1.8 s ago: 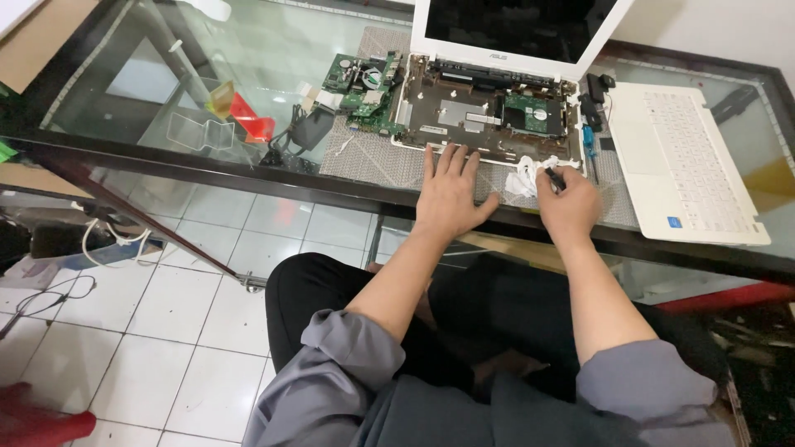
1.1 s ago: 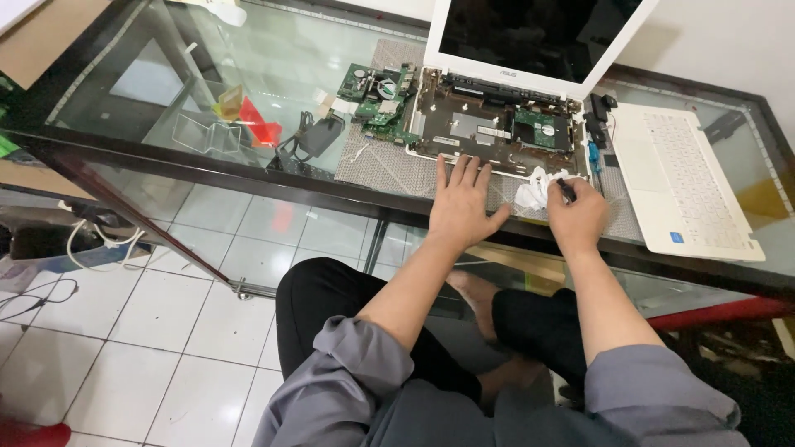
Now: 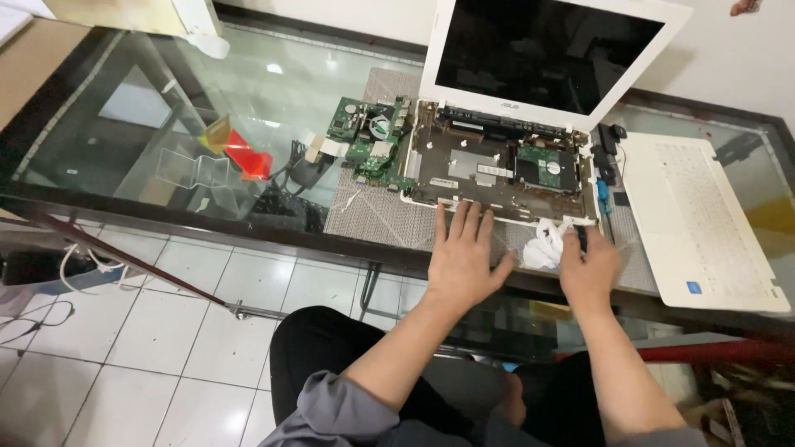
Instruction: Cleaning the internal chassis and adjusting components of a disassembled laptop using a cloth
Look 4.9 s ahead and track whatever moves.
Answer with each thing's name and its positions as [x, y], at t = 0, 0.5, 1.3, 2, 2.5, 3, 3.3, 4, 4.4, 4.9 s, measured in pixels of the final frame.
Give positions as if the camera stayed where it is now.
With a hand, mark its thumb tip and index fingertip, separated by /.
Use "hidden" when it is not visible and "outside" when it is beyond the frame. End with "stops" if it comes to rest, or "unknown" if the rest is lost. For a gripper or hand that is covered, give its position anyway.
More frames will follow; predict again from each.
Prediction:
small black brush: [581, 237] [582, 244] [578, 242] [575, 238] [574, 235] [574, 235] [572, 234] [568, 239] [525, 234] [590, 136]
crumpled white cloth: [545, 245] [545, 245] [545, 245] [545, 245] [545, 245] [545, 245] [545, 245] [545, 245] [517, 252] [527, 235]
left hand: [512, 255]/[489, 214] [514, 250]/[491, 211] [516, 250]/[491, 211] [515, 253]/[491, 212] [514, 253]/[491, 212] [516, 251]/[492, 213] [517, 253]/[491, 213] [516, 253]/[491, 212] [475, 147]/[456, 122] [442, 67]/[413, 61]
right hand: [574, 233]/[569, 244] [576, 237]/[567, 258] [570, 233]/[566, 252] [572, 232]/[565, 244] [570, 232]/[566, 236] [568, 232]/[567, 232] [565, 232]/[566, 231] [561, 235]/[558, 238] [515, 240]/[520, 233] [578, 127]/[558, 131]

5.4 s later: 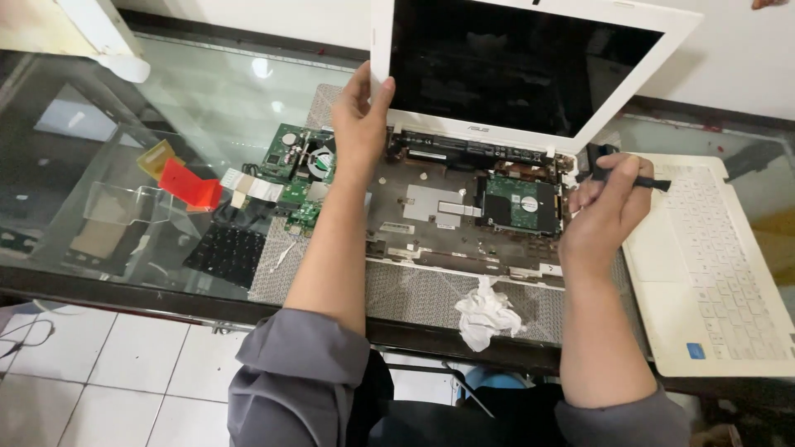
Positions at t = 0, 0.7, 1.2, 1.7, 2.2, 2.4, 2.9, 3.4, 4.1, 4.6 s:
small black brush: [631, 179] [674, 170] [651, 164] [606, 164] [571, 145] [552, 154] [568, 149] [534, 182] [530, 177] [525, 173]
left hand: [389, 82]/[378, 61] [379, 77]/[382, 65] [376, 76]/[385, 69] [375, 77]/[381, 71] stops
right hand: [634, 162]/[603, 172] [672, 152]/[658, 171] [645, 148]/[625, 164] [586, 152]/[583, 161] [560, 147]/[555, 142] [537, 158]/[531, 160] [555, 150]/[550, 158] [533, 186]/[512, 173] [516, 176]/[512, 169] [528, 179]/[513, 173]

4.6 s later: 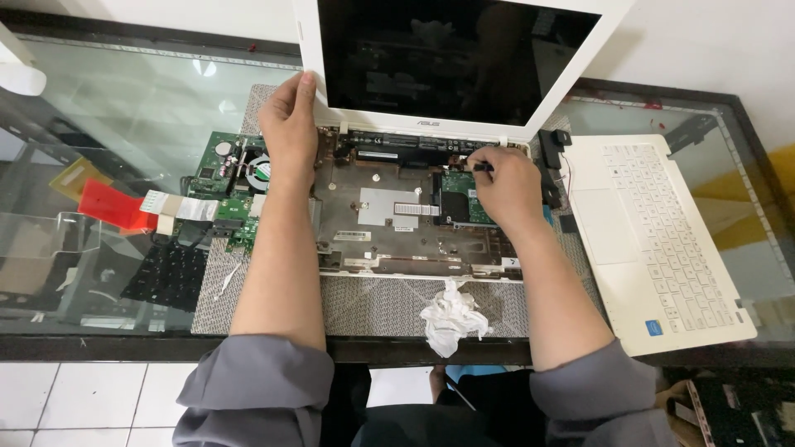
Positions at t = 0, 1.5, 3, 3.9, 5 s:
small black brush: [481, 166] [468, 177] [459, 161] [492, 146] [558, 142]
right hand: [484, 172]/[468, 167] [474, 182]/[452, 166] [451, 169]/[443, 159] [484, 148]/[476, 147] [552, 142]/[543, 134]

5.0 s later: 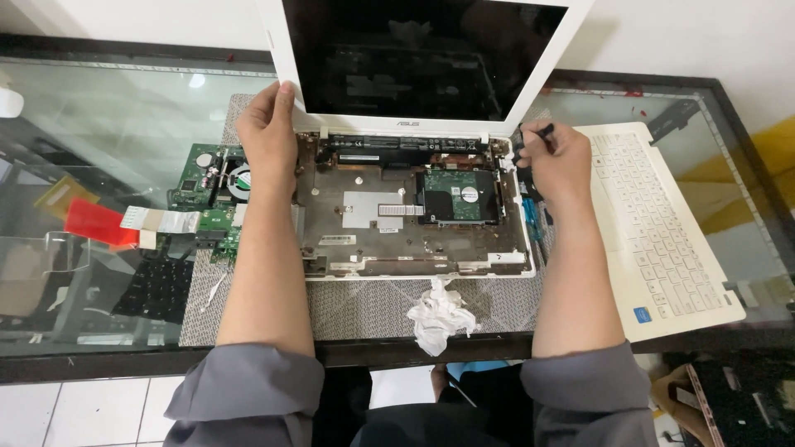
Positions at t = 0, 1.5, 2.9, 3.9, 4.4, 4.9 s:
small black brush: [537, 135] [524, 141] [513, 146] [521, 146] [546, 130] [528, 138]
right hand: [531, 136]/[522, 128] [522, 145]/[507, 140] [515, 146]/[502, 139] [526, 145]/[515, 137] [550, 130]/[541, 123] [526, 142]/[518, 135]

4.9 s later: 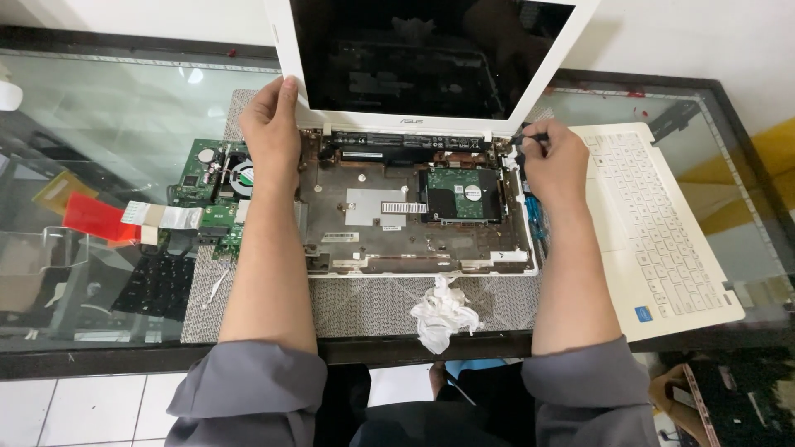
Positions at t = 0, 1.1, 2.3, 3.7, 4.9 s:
small black brush: [532, 138] [529, 139] [525, 146] [521, 153] [535, 145]
right hand: [530, 142]/[522, 135] [533, 143]/[523, 137] [530, 151]/[517, 143] [526, 157]/[512, 152] [536, 151]/[522, 145]

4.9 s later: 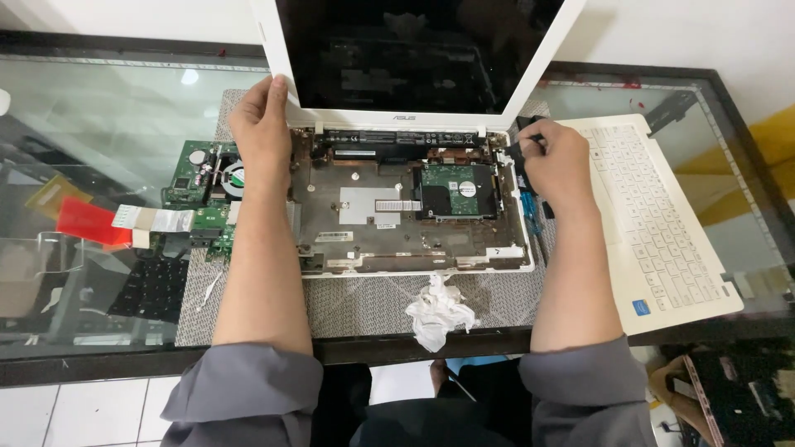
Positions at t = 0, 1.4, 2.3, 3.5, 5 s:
small black brush: [529, 139] [524, 142] [516, 141] [558, 114] [340, 128]
left hand: [279, 78]/[294, 78] [278, 79]/[293, 77] [280, 79]/[294, 77] [206, 77]/[236, 70] [282, 114]/[282, 102]
right hand: [531, 145]/[517, 140] [527, 144]/[514, 137] [512, 144]/[500, 137] [564, 115]/[556, 109] [355, 122]/[337, 123]

